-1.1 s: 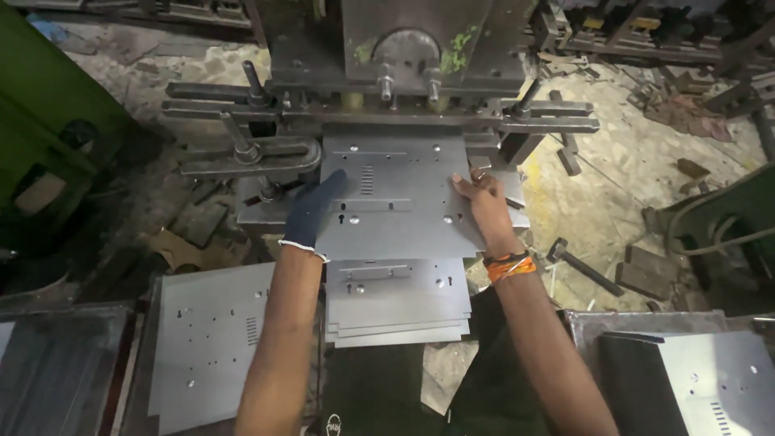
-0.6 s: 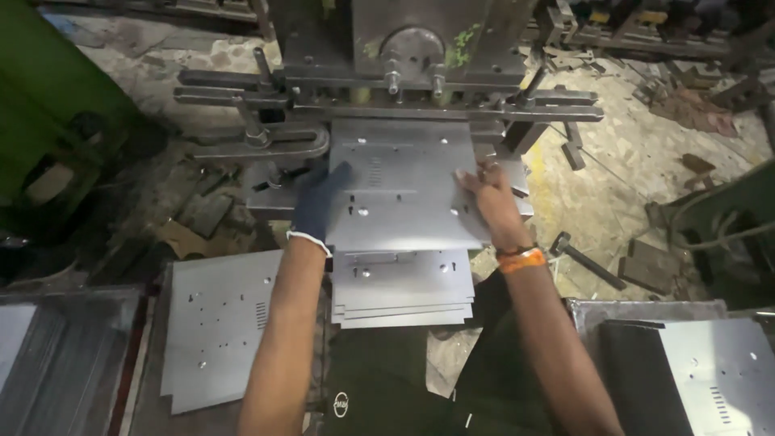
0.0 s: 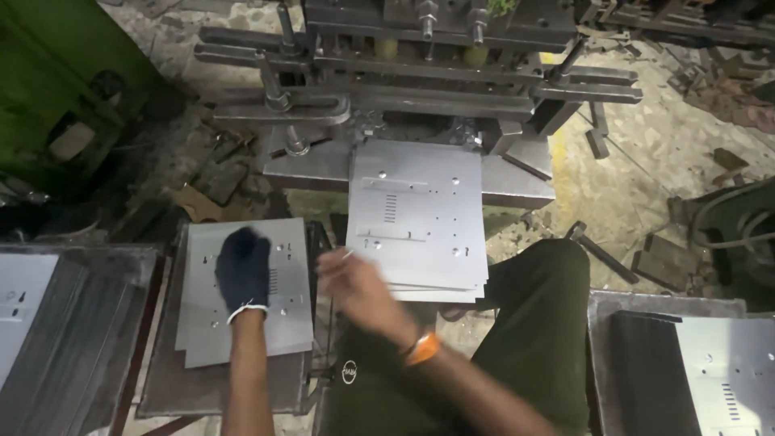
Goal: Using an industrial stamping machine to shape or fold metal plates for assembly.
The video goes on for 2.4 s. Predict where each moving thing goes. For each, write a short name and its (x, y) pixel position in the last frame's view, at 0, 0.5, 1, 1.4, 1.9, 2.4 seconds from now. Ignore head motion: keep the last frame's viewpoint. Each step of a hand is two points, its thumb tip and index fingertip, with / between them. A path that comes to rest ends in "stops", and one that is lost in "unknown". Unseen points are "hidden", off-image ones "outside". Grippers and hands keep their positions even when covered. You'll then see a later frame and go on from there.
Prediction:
perforated grey metal plate: (247, 291) (241, 265) (399, 235) (446, 153) (439, 154) (437, 149)
left hand: (262, 242)/(246, 232) (223, 278)/(200, 306) (331, 251)/(325, 219) (385, 144)/(386, 135) (375, 141)/(378, 136) (376, 140)/(381, 137)
right hand: (331, 282)/(329, 259) (267, 318)/(267, 301) (454, 260)/(463, 229) (502, 154)/(501, 165) (492, 154)/(493, 168) (475, 157)/(505, 150)

